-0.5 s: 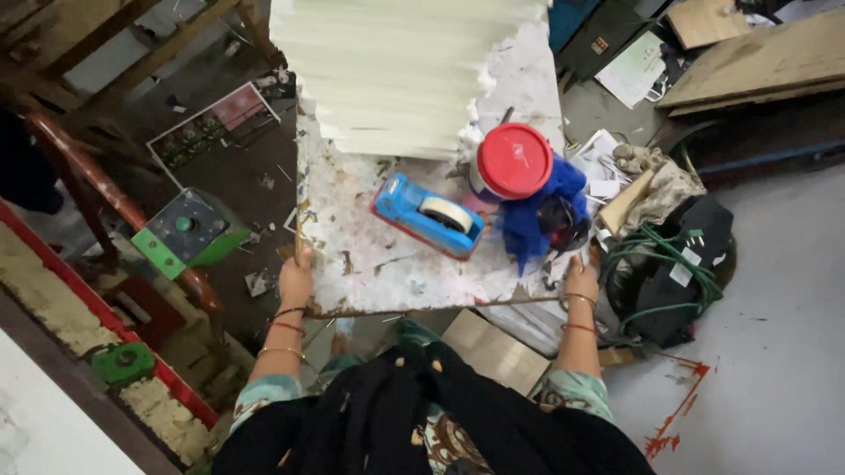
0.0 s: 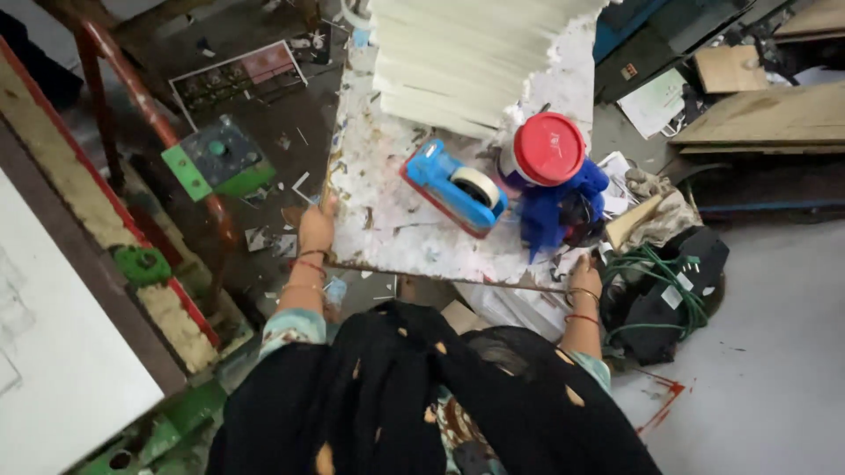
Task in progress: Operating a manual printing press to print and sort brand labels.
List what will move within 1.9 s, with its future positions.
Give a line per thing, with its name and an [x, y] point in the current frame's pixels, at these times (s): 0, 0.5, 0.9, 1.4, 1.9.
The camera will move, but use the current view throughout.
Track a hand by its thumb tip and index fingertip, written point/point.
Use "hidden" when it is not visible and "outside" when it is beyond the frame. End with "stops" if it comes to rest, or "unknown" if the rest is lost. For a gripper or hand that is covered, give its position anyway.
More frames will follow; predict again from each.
paint-stained white work table: [456, 148] [445, 173] [413, 183] [376, 183] [376, 183]
left hand: [333, 198]/[322, 216] [326, 246]/[320, 257] [322, 266]/[323, 269] [182, 314]/[173, 288] [138, 318]/[149, 307]
right hand: [584, 251]/[582, 270] [578, 241]/[586, 253] [527, 218]/[554, 210] [270, 284]/[282, 278] [269, 289]/[275, 280]

